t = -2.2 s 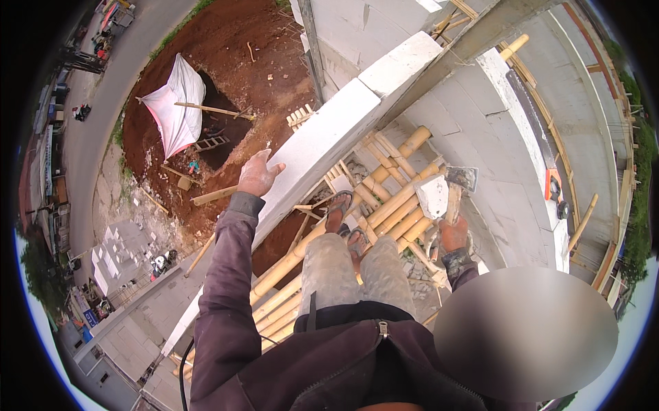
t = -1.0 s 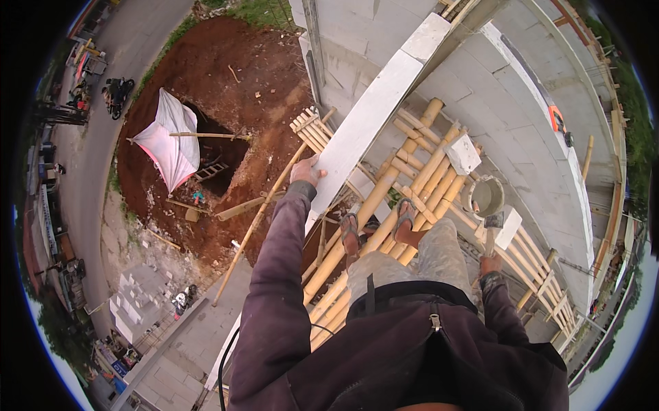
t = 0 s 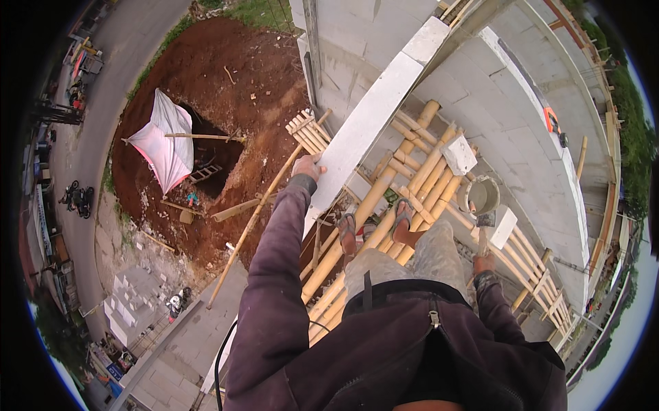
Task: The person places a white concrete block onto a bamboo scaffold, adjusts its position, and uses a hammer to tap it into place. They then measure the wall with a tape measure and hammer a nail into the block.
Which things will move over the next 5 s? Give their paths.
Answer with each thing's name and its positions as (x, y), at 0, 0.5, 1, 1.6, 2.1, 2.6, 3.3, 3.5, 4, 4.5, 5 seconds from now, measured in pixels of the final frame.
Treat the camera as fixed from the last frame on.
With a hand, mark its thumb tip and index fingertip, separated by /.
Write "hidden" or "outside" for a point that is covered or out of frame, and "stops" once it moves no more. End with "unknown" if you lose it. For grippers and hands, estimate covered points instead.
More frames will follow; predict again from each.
hammer with wooden handle: (484, 230) (463, 192) (414, 104) (406, 99) (429, 87) (427, 39) (299, 263) (284, 258) (300, 228) (402, 112) (406, 124)
long white concrete block: (362, 128) (371, 117) (363, 126) (366, 122) (368, 125) (378, 110) (347, 151) (346, 152) (345, 151) (356, 125) (352, 129)
left hand: (323, 169)/(320, 154) (350, 137)/(336, 126) (412, 66)/(396, 48) (414, 63)/(396, 44) (414, 62)/(396, 45) (412, 60)/(398, 41) (338, 162)/(323, 150) (334, 162)/(322, 149) (333, 161)/(320, 151) (335, 162)/(321, 148) (325, 158)/(316, 149)
right hand: (475, 257)/(480, 256) (457, 217)/(456, 219) (412, 108)/(406, 112) (402, 103)/(398, 106) (423, 97)/(422, 100) (441, 59)/(443, 56) (319, 278)/(321, 269) (308, 266)/(306, 259) (315, 248)/(318, 241) (402, 146)/(406, 136) (414, 151)/(421, 146)

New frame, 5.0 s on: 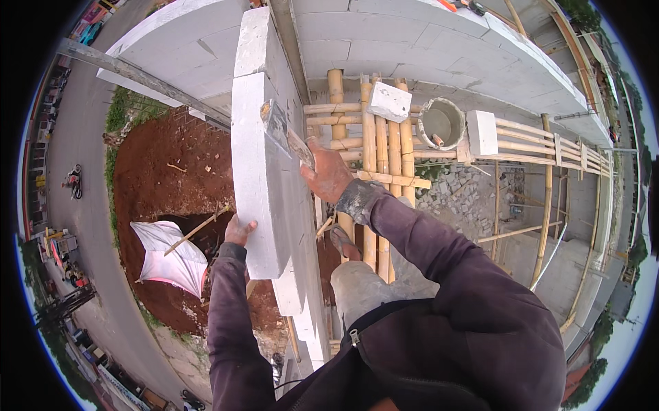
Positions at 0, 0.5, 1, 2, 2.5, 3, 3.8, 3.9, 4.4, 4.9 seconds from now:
hammer with wooden handle: (289, 139) (389, 155) (395, 135) (391, 137) (391, 137) hidden hidden hidden hidden hidden
green and black tape measure: (476, 8) (476, 8) (476, 8) (443, 112) (416, 216) (416, 139) (363, 46) (359, 50) (363, 48) hidden
left hand: (257, 220)/(248, 213) (242, 241)/(230, 236) (221, 263)/(208, 252) (318, 176)/(303, 174) (418, 213)/(404, 206) (407, 154)/(384, 148) (379, 58)/(331, 60) (371, 63)/(327, 67) (275, 329)/(254, 325) unknown
right hand: (306, 167)/(312, 153) (394, 169)/(397, 167) (416, 144)/(415, 145) (442, 129)/(439, 119) (467, 195)/(463, 195) (418, 127)/(386, 140) (315, 18)/(324, 74) (317, 23)/(326, 76) (339, 64)/(315, 78) (403, 14)/(393, 21)

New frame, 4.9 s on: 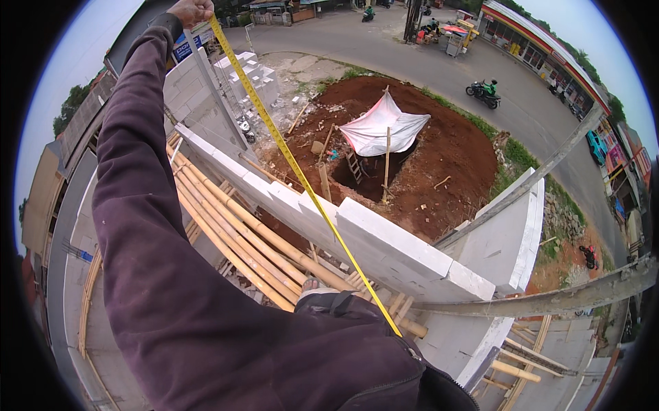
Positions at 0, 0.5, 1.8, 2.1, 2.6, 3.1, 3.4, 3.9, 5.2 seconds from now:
green and black tape measure: hidden hidden (409, 331) (402, 290) (413, 276) (416, 263) (418, 266) (423, 271) (460, 340)
left hand: (209, 16)/(205, 16) (304, 96)/(307, 96) (290, 250)/(289, 247) (329, 221)/(329, 219) (344, 208)/(344, 205) (348, 207)/(347, 204) (349, 208)/(348, 204) (349, 207)/(347, 203) (494, 294)/(495, 288)
right hand: (433, 375)/(432, 371) (422, 392)/(421, 390) (412, 320)/(408, 322) (404, 273)/(398, 271) (404, 267)/(405, 257) (411, 254)/(414, 245) (418, 256)/(423, 248) (430, 260)/(432, 251) (462, 343)/(463, 339)

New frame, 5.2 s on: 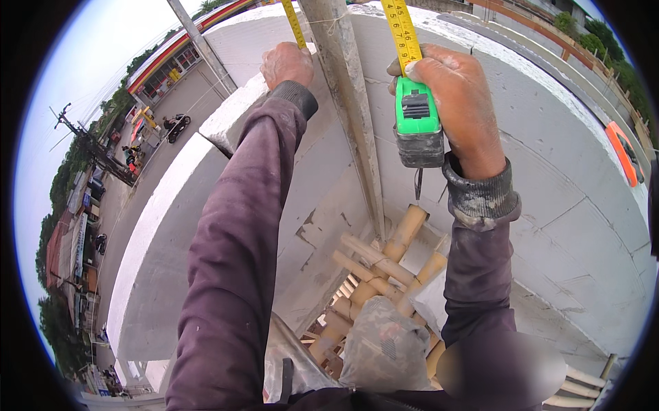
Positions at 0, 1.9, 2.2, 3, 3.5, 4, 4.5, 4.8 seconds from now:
green and black tape measure: (418, 118) (89, 320) (109, 304) (118, 236) (118, 243) (104, 277) (116, 277) (120, 279)
left hand: (305, 53)/(298, 57) (136, 374)/(135, 373) (126, 361)/(124, 357) (121, 340)/(117, 337) (120, 340)/(115, 337) (121, 344)/(118, 341) (116, 351)/(112, 344) (115, 351)/(111, 343)
right hand: (409, 67)/(401, 75) (61, 254)/(65, 231) (71, 259)/(80, 238) unknown

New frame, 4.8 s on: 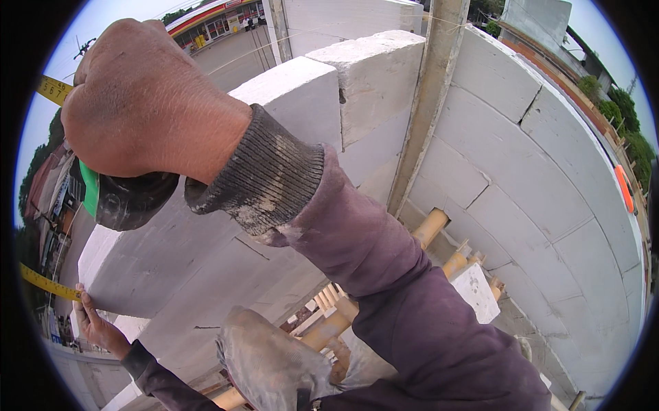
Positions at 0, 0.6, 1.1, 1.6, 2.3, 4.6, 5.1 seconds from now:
green and black tape measure: (124, 193) (153, 131) (153, 132) (162, 124) (563, 67) (534, 68) (508, 64)
left hand: (81, 295)/(78, 284) (86, 288)/(83, 282) (88, 286)/(84, 281) (87, 286)/(85, 281) (361, 62)/(349, 65) (412, 34)/(401, 32) (417, 37)/(409, 35)
right hand: (87, 120)/(99, 95) (115, 75)/(123, 87) (124, 70)/(131, 84) (129, 62)/(137, 77) (553, 15)/(529, 5) unknown

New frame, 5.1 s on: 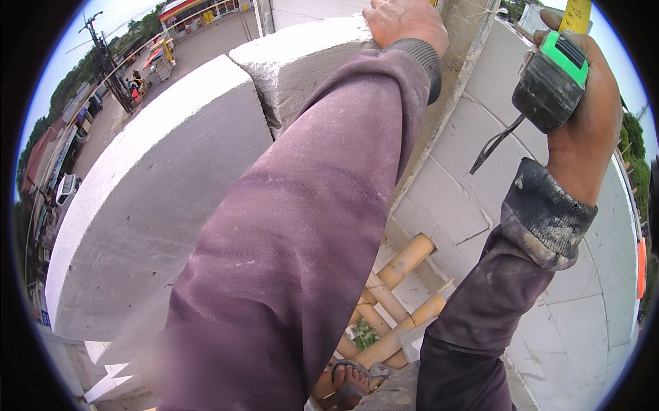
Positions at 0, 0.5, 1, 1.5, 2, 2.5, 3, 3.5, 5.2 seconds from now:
green and black tape measure: (551, 82) (524, 75) (575, 117) (563, 113) (520, 110) (501, 103) (431, 85) (427, 85) (444, 91)
left hand: (423, 23)/(413, 21) (423, 22)/(412, 19) (442, 40)/(437, 32) (491, 78)/(484, 64) outside outside outside outside (412, 122)/(394, 82)
right hand: (576, 34)/(550, 16) (554, 28)/(529, 10) (616, 94)/(591, 70) (596, 86)/(571, 64) (557, 85)/(538, 71) (535, 82)/(520, 71) (465, 54)/(445, 58) (460, 54)/(441, 59) (479, 54)/(458, 61)

